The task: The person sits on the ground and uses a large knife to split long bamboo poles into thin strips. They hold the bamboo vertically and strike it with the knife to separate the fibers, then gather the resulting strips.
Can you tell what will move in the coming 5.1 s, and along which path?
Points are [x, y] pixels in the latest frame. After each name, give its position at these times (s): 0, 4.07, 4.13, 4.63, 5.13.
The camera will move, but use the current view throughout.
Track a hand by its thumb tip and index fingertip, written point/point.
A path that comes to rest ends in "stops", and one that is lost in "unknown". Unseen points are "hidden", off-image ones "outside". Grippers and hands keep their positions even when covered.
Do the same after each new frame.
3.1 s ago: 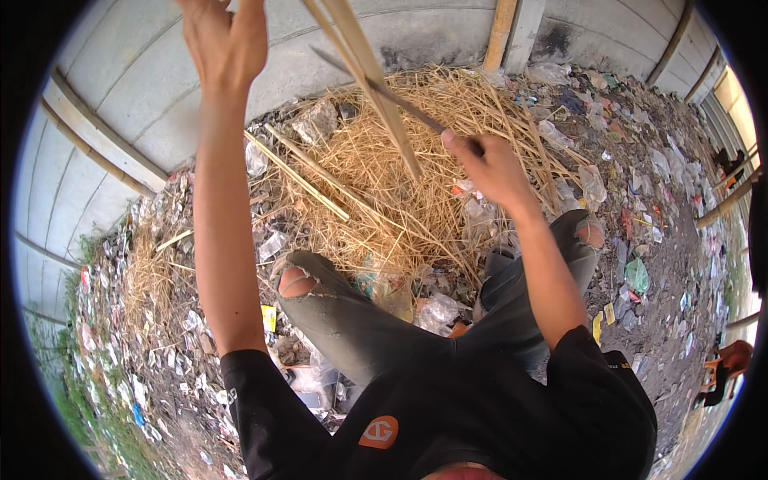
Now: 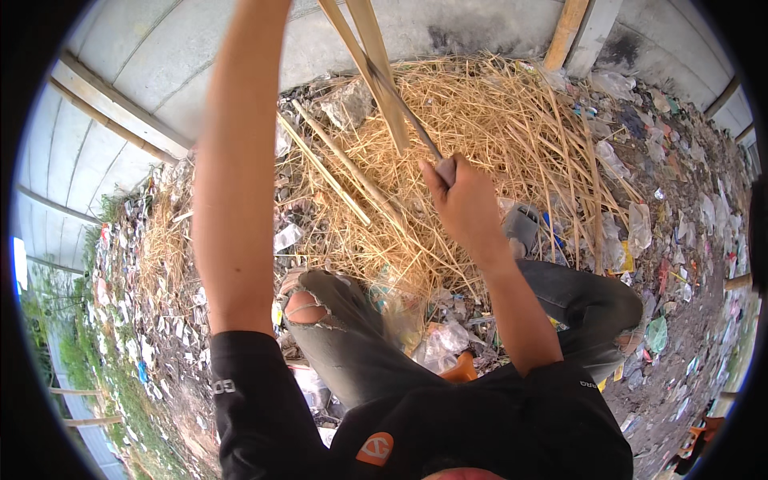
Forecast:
large knife: [414, 122] [355, 132] [395, 167] [404, 202] [399, 152]
wide bamboo slat: [372, 74] hidden [348, 83] [342, 80] [349, 62]
right hand: [438, 172]/[456, 187] [376, 184]/[382, 204] [402, 209]/[399, 231] [410, 232]/[412, 246] [403, 206]/[405, 224]

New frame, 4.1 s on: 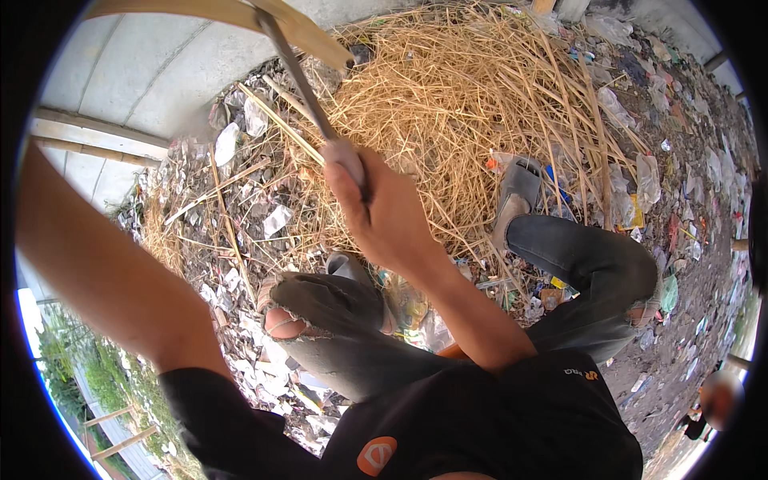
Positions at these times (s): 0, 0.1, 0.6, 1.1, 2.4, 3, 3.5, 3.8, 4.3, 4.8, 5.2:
large knife: [312, 106] [373, 134] [391, 167] [373, 117] [334, 63] [395, 164] [366, 101] [406, 179] [400, 161] [410, 169] [389, 194]
wide bamboo slat: hidden [302, 50] [293, 48] [296, 27] [305, 4] [343, 50] [338, 47] [333, 43] [234, 84] [280, 90] [249, 114]
narrow bamboo strip: hidden hidden hidden hidden hidden hidden hidden hidden hidden [317, 55] [277, 86]
right hand: [343, 165]/[358, 182] [386, 181]/[388, 203] [401, 201]/[406, 213] [384, 179]/[391, 197] [348, 117]/[363, 135] [409, 198]/[408, 208] [379, 167]/[385, 177] [412, 206]/[423, 221] [422, 187]/[439, 195] [423, 208]/[434, 214] [389, 237]/[398, 245]

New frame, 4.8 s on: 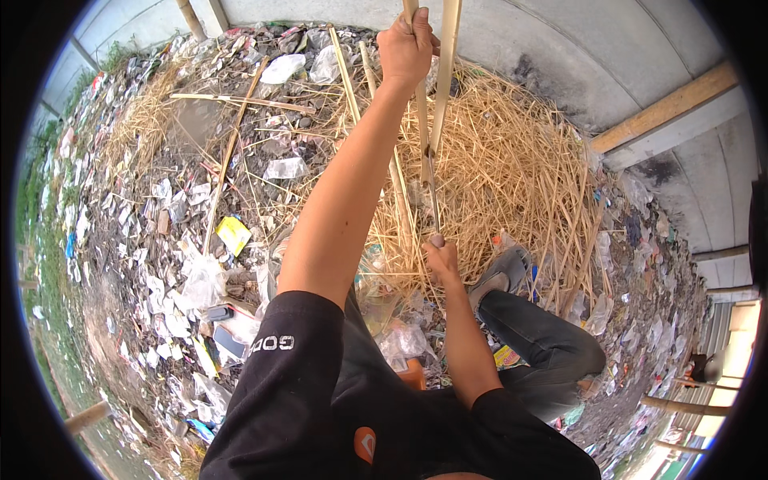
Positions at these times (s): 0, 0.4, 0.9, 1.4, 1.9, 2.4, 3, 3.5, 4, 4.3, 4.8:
large knife: [433, 204] [404, 215] [425, 195] [405, 158] [401, 139] [402, 134] [449, 214] [444, 225] [442, 228] [446, 226] [583, 112]
wide bamboo slat: [419, 72] [360, 65] [335, 48] [308, 65] [301, 30] [325, 35] [315, 44] [197, 21] [227, 22] [240, 11] [430, 31]
narrow bamboo strip: [446, 66] [386, 59] [309, 59] [301, 48] [343, 21] [356, 38] [339, 35] outside [309, 39] [340, 89] [340, 89]
left hand: [425, 11]/[429, 34] [341, 11]/[356, 30] [324, 20]/[341, 35] [297, 36]/[317, 45] [344, 11]/[321, 10] [357, 10]/[359, 17] [327, 1]/[332, 11] outside outside outside outside/[426, 21]
right hand: [425, 243]/[431, 253] [382, 252]/[388, 263] [427, 218]/[435, 232] [412, 183]/[423, 210] [415, 160]/[428, 190] [417, 173]/[426, 187] [456, 240]/[458, 267] [447, 247]/[449, 271] [443, 248]/[447, 276] [446, 243]/[445, 267] [549, 169]/[526, 183]

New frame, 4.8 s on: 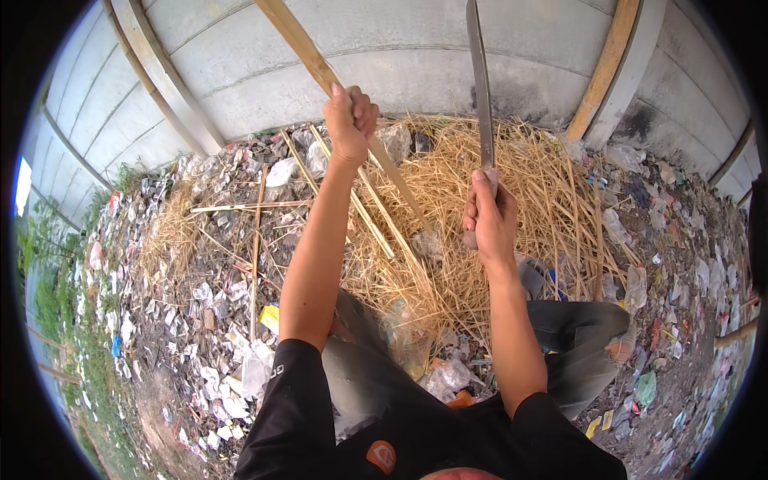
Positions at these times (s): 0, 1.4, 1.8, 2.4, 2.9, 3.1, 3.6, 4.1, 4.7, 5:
large knife: [485, 120] [477, 180] [460, 257] [470, 275] [444, 270] [509, 182] [434, 263] [437, 287] [445, 291] [462, 177]
wide bamboo slat: [355, 120] [355, 144] [381, 135] [382, 129] [388, 145] [376, 150] [390, 144] [397, 146] [382, 142] [378, 136]
left hand: [324, 83]/[351, 114] [301, 96]/[341, 121] [331, 87]/[377, 121] [344, 85]/[382, 120] [349, 92]/[384, 125] [342, 106]/[373, 136] [367, 88]/[386, 126] [373, 89]/[393, 129] [356, 92]/[381, 130] [352, 92]/[378, 128]
right hand: [478, 176]/[468, 195] [469, 237]/[455, 262] [462, 267]/[452, 290] [469, 282]/[460, 304] [453, 285]/[444, 309] [512, 226]/[489, 253] [442, 284]/[439, 305] [442, 301]/[438, 321] [445, 299]/[439, 319] [470, 234]/[451, 262]

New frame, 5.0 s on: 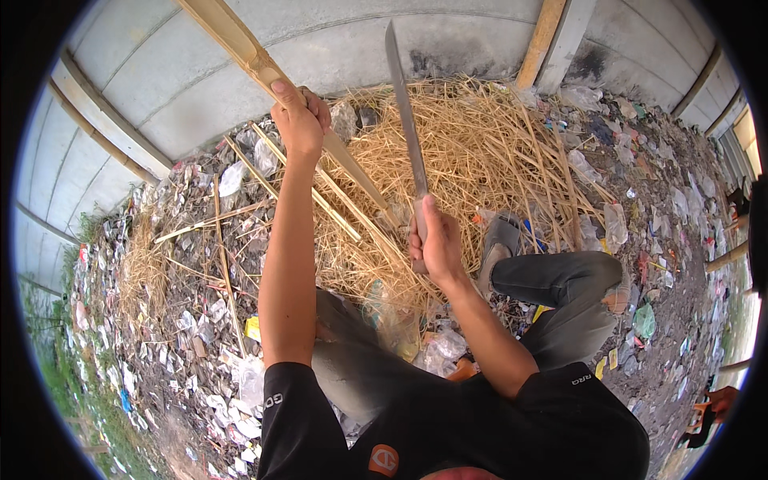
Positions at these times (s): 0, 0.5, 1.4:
large knife: [413, 144] [463, 233] [613, 131]
wide bamboo slat: [312, 120] [334, 118] [319, 120]
left hand: [274, 81]/[311, 111] [297, 75]/[330, 115] [279, 79]/[314, 110]
right hand: [433, 204]/[419, 237] [476, 255]/[462, 285] [599, 189]/[586, 210]

